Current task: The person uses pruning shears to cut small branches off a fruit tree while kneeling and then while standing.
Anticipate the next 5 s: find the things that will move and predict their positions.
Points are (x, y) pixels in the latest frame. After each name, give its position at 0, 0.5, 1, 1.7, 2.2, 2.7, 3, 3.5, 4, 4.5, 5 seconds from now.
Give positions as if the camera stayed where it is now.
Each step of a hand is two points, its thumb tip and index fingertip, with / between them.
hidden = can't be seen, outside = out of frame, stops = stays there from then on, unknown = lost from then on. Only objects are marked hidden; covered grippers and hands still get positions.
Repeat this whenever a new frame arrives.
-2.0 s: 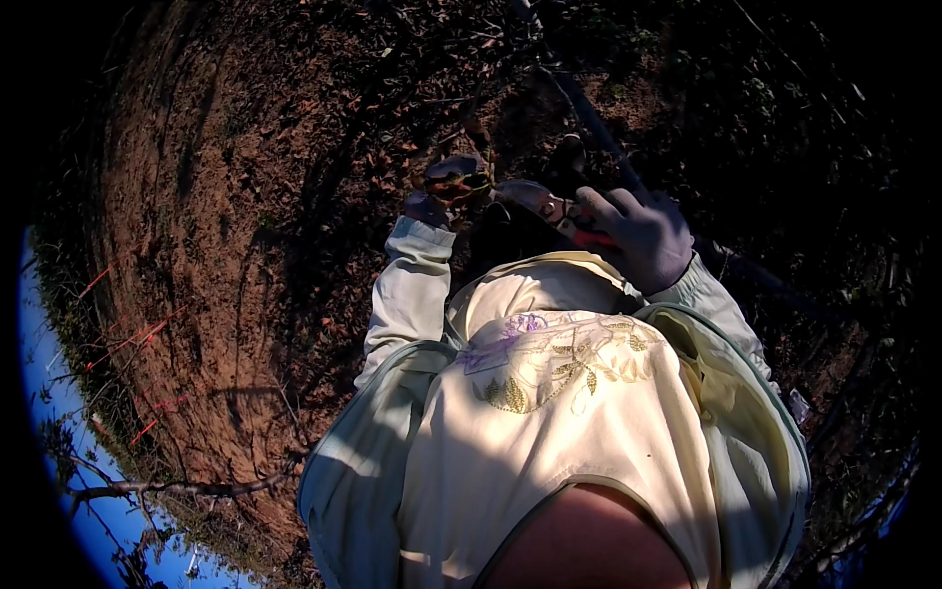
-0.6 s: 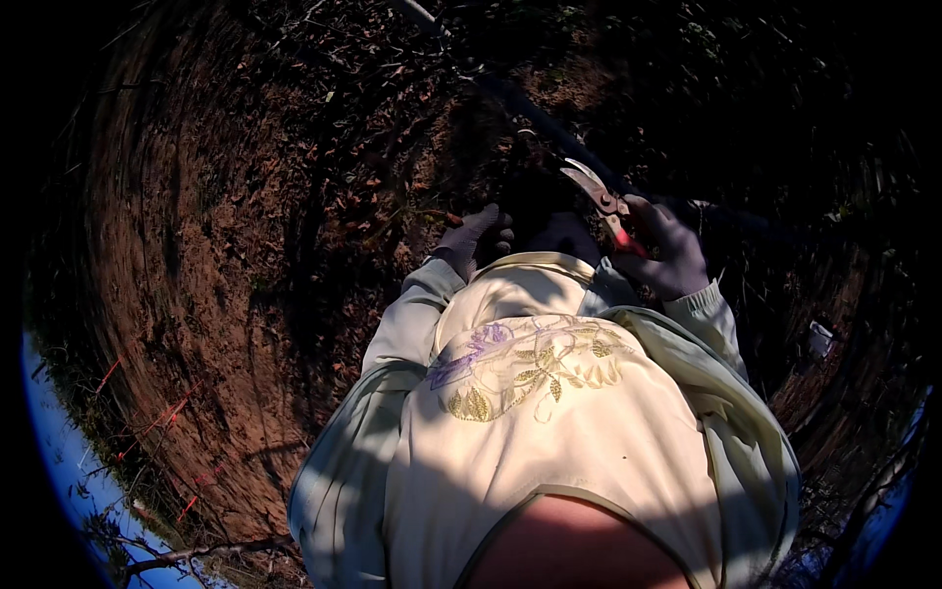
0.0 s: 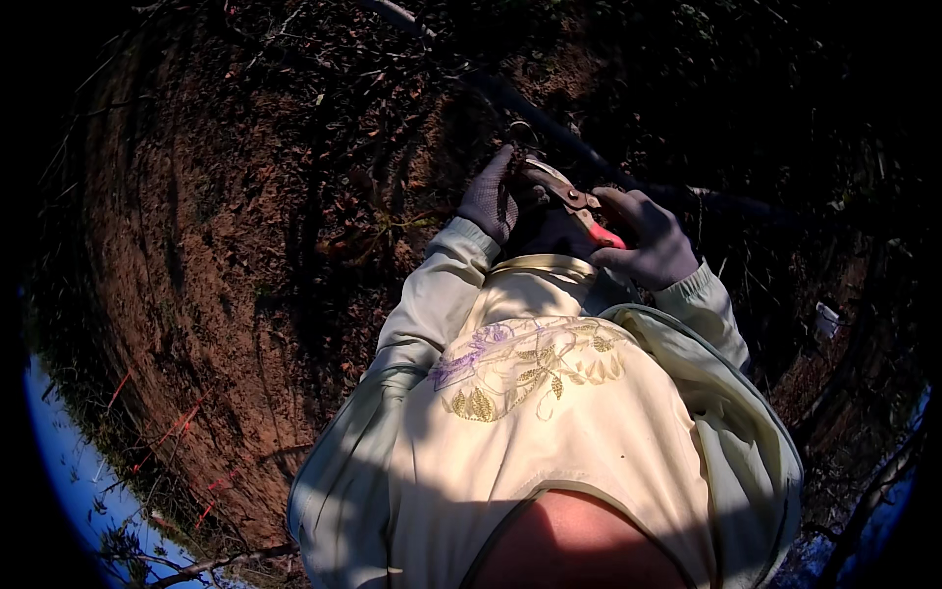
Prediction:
red-handled pruning shears: (578, 203) (569, 203) (595, 185) (577, 200) (594, 214) (581, 217) (579, 224) (578, 230) (587, 242) (581, 223) (582, 223)
left hand: (504, 148)/(527, 153) (509, 152)/(524, 156) (505, 153)/(522, 158) (519, 157)/(533, 157) (511, 158)/(525, 154) (513, 158)/(524, 155) (517, 155)/(527, 154) (516, 155)/(527, 154) (506, 159)/(521, 157) (506, 167)/(520, 165) (504, 171)/(516, 168)
right hand: (598, 260)/(603, 191) (601, 256)/(599, 191) (610, 243)/(615, 179) (612, 249)/(606, 187) (614, 265)/(617, 206) (601, 267)/(598, 214) (594, 266)/(588, 226) (592, 264)/(577, 233) (602, 285)/(593, 239) (598, 268)/(592, 226) (598, 270)/(592, 225)

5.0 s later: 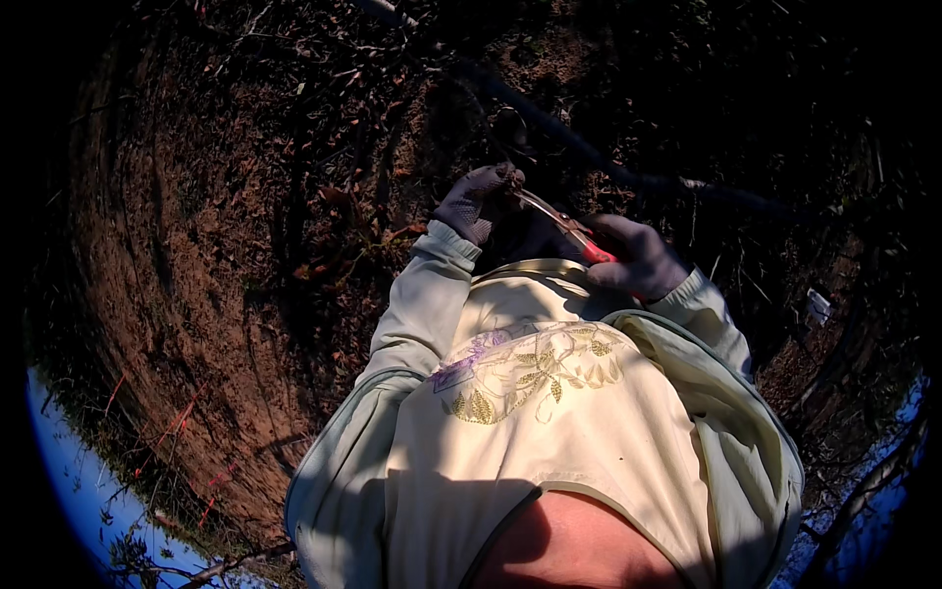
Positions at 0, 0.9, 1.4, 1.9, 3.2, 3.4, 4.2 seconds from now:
red-handled pruning shears: (571, 230) (586, 241) (570, 236) (578, 214) (576, 119) (555, 100) (576, 112)
right hand: (588, 281)/(582, 231) (597, 284)/(599, 233) (592, 285)/(588, 231) (604, 272)/(602, 198) (573, 135)/(591, 114) (535, 107)/(557, 103) (572, 124)/(577, 114)

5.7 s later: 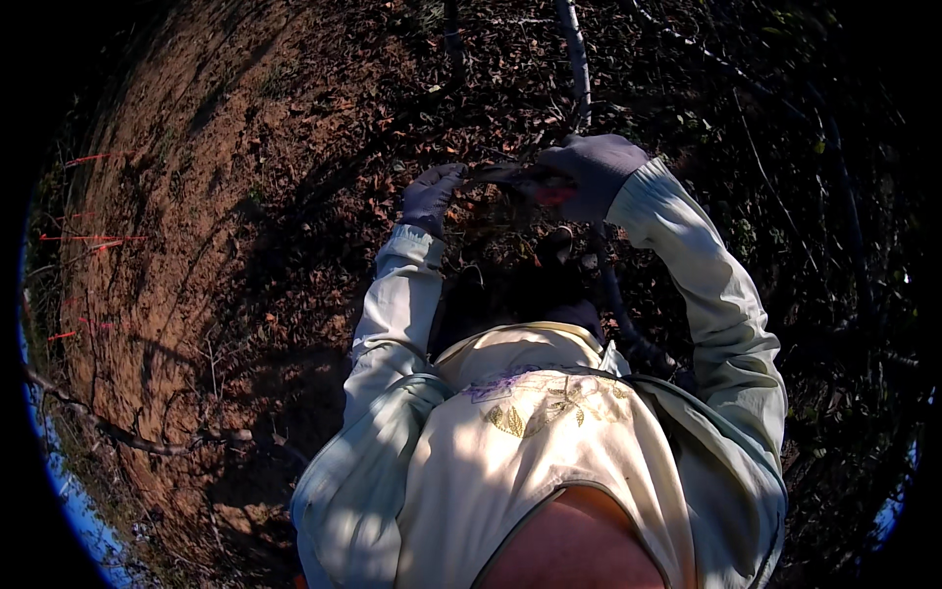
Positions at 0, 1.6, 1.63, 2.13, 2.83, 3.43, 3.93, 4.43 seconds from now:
red-handled pruning shears: (527, 183) (628, 187) (643, 195) (655, 240) (699, 251) (689, 178) (662, 43) outside
left hand: (459, 169)/(458, 164) (417, 257)/(413, 242) (408, 264)/(404, 252) (317, 156)/(303, 140) unknown
right hand: (565, 204)/(547, 172) (630, 209)/(628, 185) (636, 215)/(632, 192) (644, 256)/(647, 232) (688, 264)/(685, 246) (683, 196)/(684, 171) (667, 64)/(653, 40) (629, 5)/outside

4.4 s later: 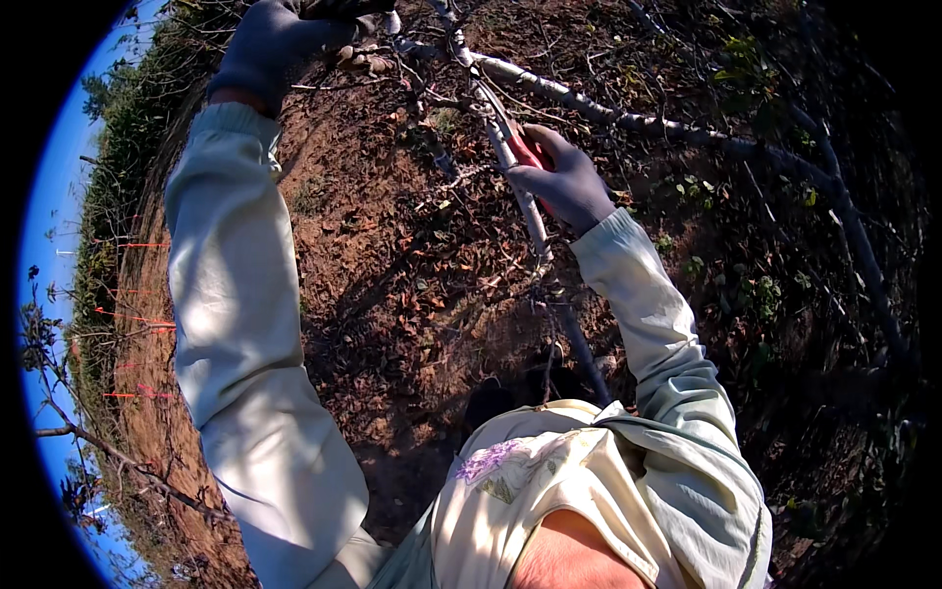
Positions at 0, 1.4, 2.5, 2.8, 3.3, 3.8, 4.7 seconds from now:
red-handled pruning shears: (514, 141) (531, 124) (591, 410) (565, 439) (559, 488) (555, 530) (491, 551)
left hand: (356, 28)/(362, 3) (340, 34)/(330, 20) (320, 2)/outside outside outside (393, 5)/outside (656, 531)/(668, 528)
right hand: (508, 171)/(524, 131) (528, 146)/(526, 121) (576, 415)/(574, 420) (553, 444)/(549, 444) (549, 490)/(558, 480) (548, 526)/(555, 522) (498, 541)/(496, 540)

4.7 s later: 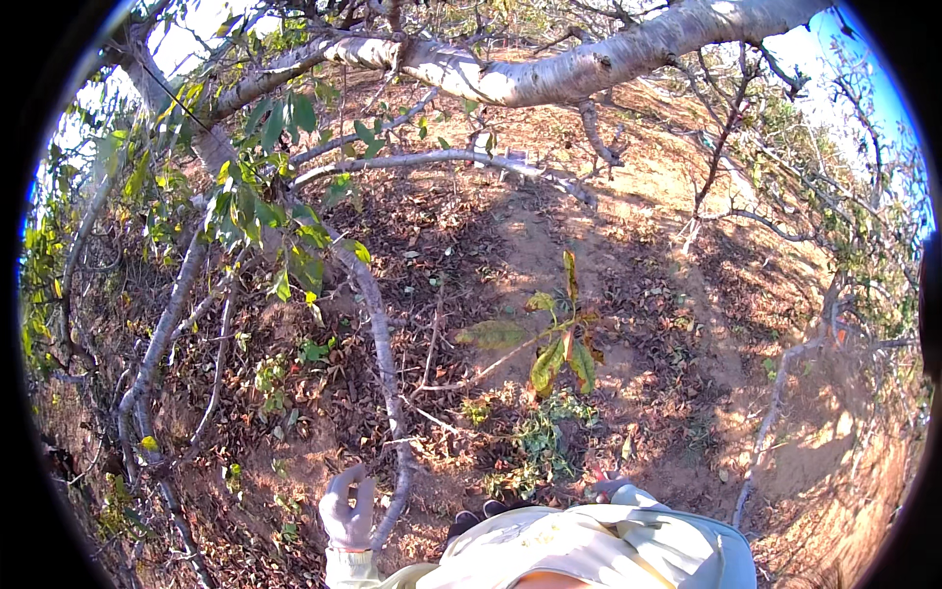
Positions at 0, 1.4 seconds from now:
red-handled pruning shears: (608, 477) (664, 519)
left hand: (370, 484)/(362, 471) (488, 90)/(451, 33)
right hand: (589, 487)/(596, 480) (653, 526)/(655, 523)

